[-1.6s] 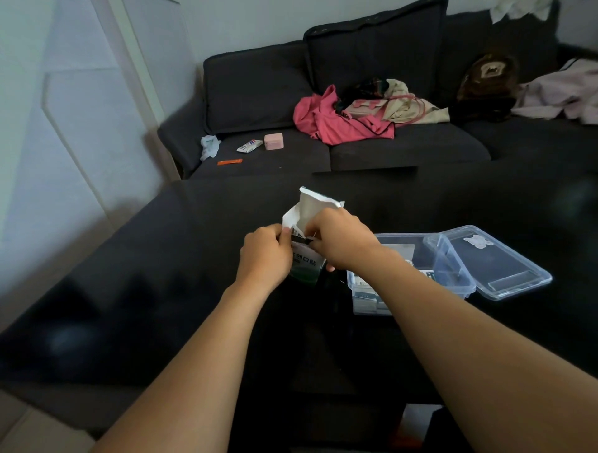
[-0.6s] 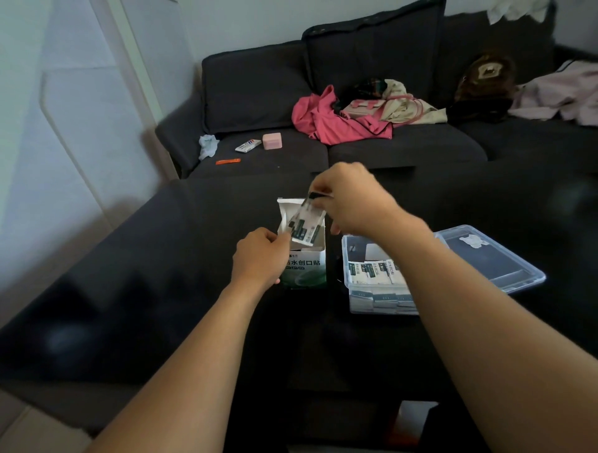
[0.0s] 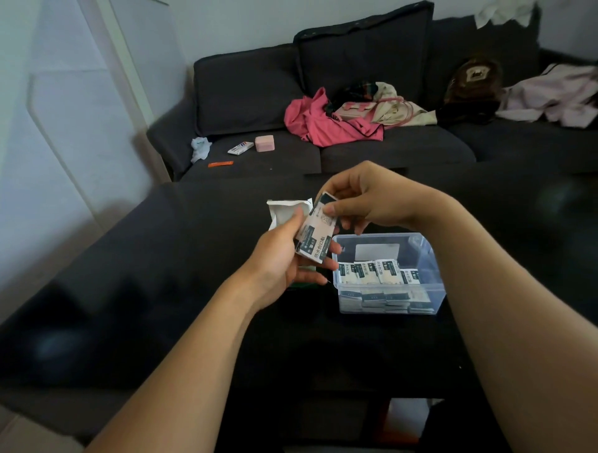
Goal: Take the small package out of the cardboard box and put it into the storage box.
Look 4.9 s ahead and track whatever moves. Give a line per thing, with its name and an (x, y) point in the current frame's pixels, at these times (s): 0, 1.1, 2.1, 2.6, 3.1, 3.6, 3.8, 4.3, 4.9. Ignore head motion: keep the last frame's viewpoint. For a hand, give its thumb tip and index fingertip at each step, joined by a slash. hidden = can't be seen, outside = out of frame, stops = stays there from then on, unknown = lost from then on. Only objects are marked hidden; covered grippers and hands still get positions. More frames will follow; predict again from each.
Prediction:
stack of small bandage packets: (318, 229) (348, 216) (331, 201) (369, 213) (390, 224) (397, 232) (430, 247) (421, 263) (416, 271)
left hand: (299, 208)/(335, 229) (340, 207)/(355, 215) (345, 200)/(354, 215) (378, 230)/(391, 221) (404, 236)/(404, 253) (414, 243)/(402, 233) (391, 262)/(396, 250) (404, 276)/(393, 295) (395, 274)/(385, 294)
right hand: (329, 210)/(320, 210) (359, 212)/(358, 205) (351, 254)/(354, 262) (344, 212)/(342, 210) (382, 221)/(361, 216) (403, 213)/(391, 219) (428, 226)/(418, 236) (415, 256)/(396, 249) (429, 261)/(385, 241)

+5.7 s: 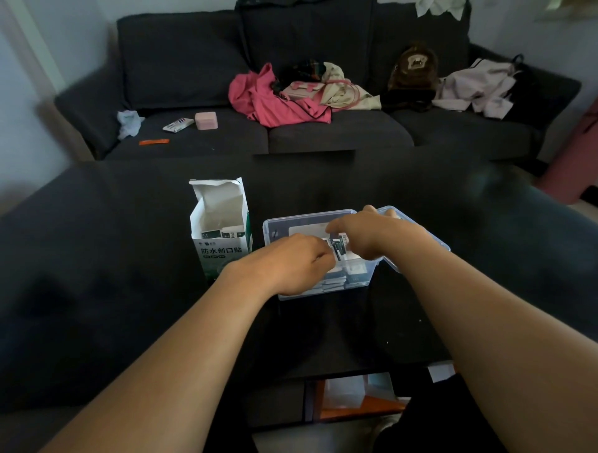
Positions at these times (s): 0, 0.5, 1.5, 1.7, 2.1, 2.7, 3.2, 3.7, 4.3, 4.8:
green and white cardboard box: (221, 231) (221, 231) (221, 231) (221, 231) (208, 228) (200, 188) (208, 189) (206, 189) (228, 188) (223, 188)
stack of small bandage packets: (349, 252) (348, 255) (325, 254) hidden hidden hidden hidden hidden hidden hidden
stack of small bandage packets: (223, 233) (223, 233) (223, 233) (223, 233) (223, 233) hidden hidden (217, 204) hidden hidden
left hand: (330, 253)/(324, 273) (330, 252)/(324, 274) (287, 196)/(295, 184) (199, 196)/(179, 178) (200, 211)/(211, 228) (188, 191)/(204, 201) (191, 193)/(205, 202) (191, 193)/(202, 192) (218, 194)/(235, 188) (206, 191)/(218, 209)
right hand: (361, 242)/(327, 227) (349, 250)/(332, 225) (317, 201)/(308, 188) (228, 213)/(221, 208) (239, 228)/(218, 211) (228, 210)/(224, 204) (216, 221)/(202, 205) (234, 208)/(218, 185) (236, 213)/(238, 205) (237, 220)/(232, 217)

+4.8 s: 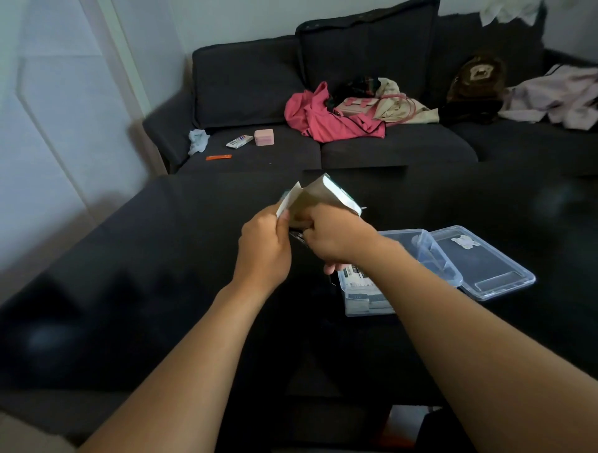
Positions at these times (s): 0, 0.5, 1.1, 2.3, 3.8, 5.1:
green and white cardboard box: (306, 205) (309, 209) (307, 205) (270, 238) stops
stack of small bandage packets: hidden hidden hidden (301, 211) (339, 211) (409, 224)
left hand: (285, 207)/(293, 224) (284, 210)/(289, 228) (282, 207)/(285, 221) (245, 229)/(251, 245) (368, 211)/(377, 223) (427, 227)/(410, 219)
right hand: (310, 235)/(303, 231) (309, 243)/(292, 233) (301, 236)/(296, 231) (331, 213)/(321, 214) (339, 185)/(334, 153) (409, 215)/(395, 214)

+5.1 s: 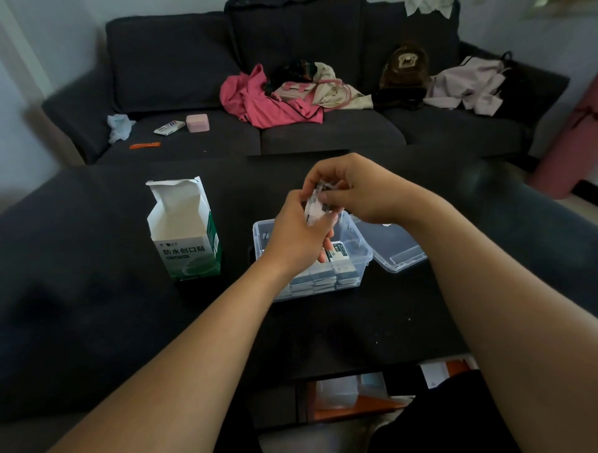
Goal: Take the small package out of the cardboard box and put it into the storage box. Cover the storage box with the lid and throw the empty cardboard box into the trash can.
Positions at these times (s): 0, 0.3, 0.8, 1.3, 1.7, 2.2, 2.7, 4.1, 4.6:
stack of small bandage packets: (318, 205) (320, 212) (345, 236) (339, 247) (338, 250) (338, 254) hidden hidden hidden
clear plastic lid with sticker: (392, 243) (392, 243) (392, 243) (392, 243) (392, 243) (392, 243) (392, 243) (347, 179) (304, 244)
left hand: (337, 207)/(324, 201) (342, 211)/(322, 200) (320, 242)/(322, 230) (308, 248)/(315, 255) (307, 249)/(315, 258) (305, 250)/(313, 263) (335, 246)/(327, 266) (261, 229)/(267, 213) (261, 217)/(259, 228)
right hand: (320, 196)/(305, 196) (324, 201)/(311, 201) (339, 219)/(328, 226) (339, 242)/(314, 243) (339, 249)/(315, 240) (326, 236)/(309, 220) (363, 208)/(362, 193) (340, 199)/(372, 174) (336, 268)/(305, 214)

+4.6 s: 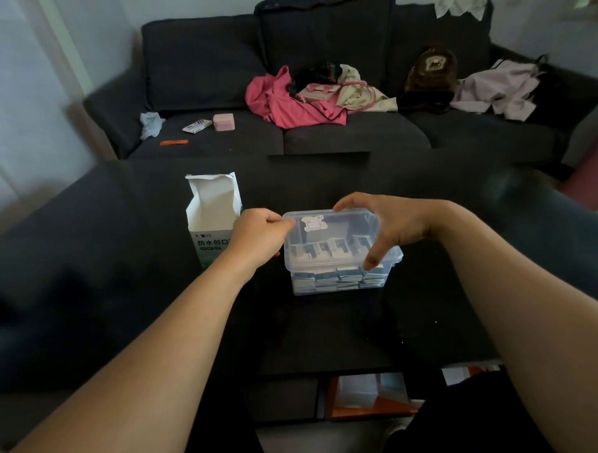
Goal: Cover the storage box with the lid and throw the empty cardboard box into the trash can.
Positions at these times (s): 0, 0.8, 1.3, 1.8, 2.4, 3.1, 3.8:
green and white cardboard box: (214, 221) (214, 221) (214, 221) (214, 221) (196, 217) outside outside
clear plastic lid with sticker: (340, 239) (339, 237) (339, 237) (327, 240) (327, 240) hidden hidden
left hand: (291, 213)/(289, 224) (292, 230)/(287, 232) (284, 232)/(280, 243) (258, 193)/(254, 204) (198, 262)/(176, 207) outside outside
right hand: (364, 267)/(333, 212) (363, 227)/(375, 219) (363, 225)/(384, 230) (332, 185)/(336, 181) (212, 250)/(204, 249) outside outside

